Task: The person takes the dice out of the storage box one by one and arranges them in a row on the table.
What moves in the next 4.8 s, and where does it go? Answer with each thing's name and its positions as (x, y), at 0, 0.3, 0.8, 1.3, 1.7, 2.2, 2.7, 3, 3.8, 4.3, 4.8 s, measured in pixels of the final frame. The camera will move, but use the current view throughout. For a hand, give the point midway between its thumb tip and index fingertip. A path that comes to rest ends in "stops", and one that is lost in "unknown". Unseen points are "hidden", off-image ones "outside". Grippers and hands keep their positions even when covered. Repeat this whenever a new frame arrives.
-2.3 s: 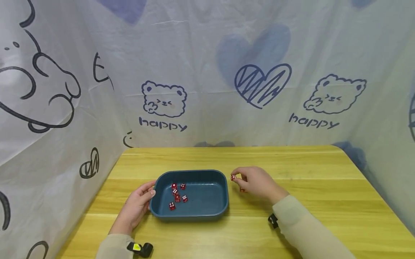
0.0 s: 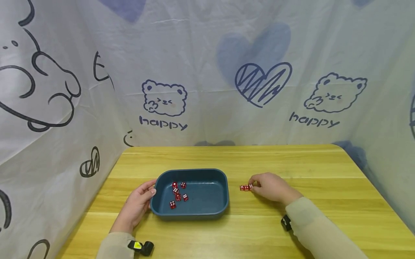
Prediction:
right hand: (246, 184) (246, 184) (245, 184) (243, 181) (238, 181) (232, 180) (223, 181) (215, 181) (203, 184) (197, 185) (193, 187)

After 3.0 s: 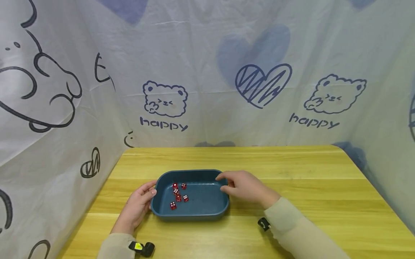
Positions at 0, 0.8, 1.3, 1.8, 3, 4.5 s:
red die with white dots: (185, 199) (185, 199) (185, 199) (185, 199) (185, 199) (188, 207)
right hand: (215, 182) (204, 185) (197, 186) (194, 187) (186, 195) (187, 203)

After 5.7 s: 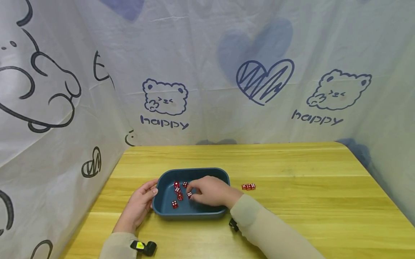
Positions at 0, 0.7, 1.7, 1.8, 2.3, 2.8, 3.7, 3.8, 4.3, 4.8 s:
red die with white dots: (190, 195) (200, 189) (213, 183) (214, 183) (223, 182) (231, 182) (247, 181) (249, 181) (254, 182) (257, 182)
right hand: (189, 192) (198, 188) (210, 182) (211, 181) (219, 180) (227, 180) (243, 178) (245, 178) (249, 178) (252, 179)

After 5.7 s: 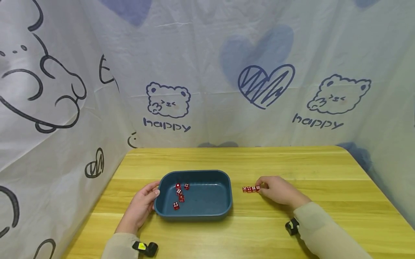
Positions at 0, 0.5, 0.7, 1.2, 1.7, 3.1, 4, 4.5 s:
right hand: (253, 185) (253, 184) (252, 184) (250, 183) (242, 178) (217, 184) (199, 191) (188, 194)

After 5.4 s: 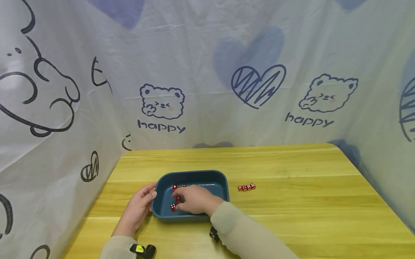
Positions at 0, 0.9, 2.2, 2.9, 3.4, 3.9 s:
red die with white dots: (173, 208) (174, 207) (174, 206) (176, 199) (183, 193) (191, 190)
right hand: (174, 199) (171, 206) (174, 203) (174, 197) (181, 191) (188, 188)

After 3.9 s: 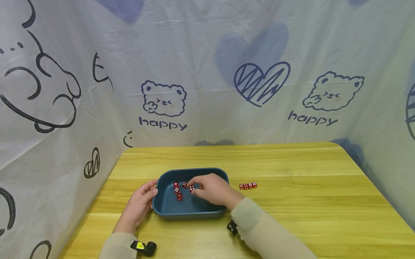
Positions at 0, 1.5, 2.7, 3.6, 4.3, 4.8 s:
red die with white dots: (192, 189) (220, 177) (252, 175) (258, 180) (259, 183) (259, 184)
right hand: (189, 187) (216, 175) (246, 172) (252, 177) (252, 179) (252, 181)

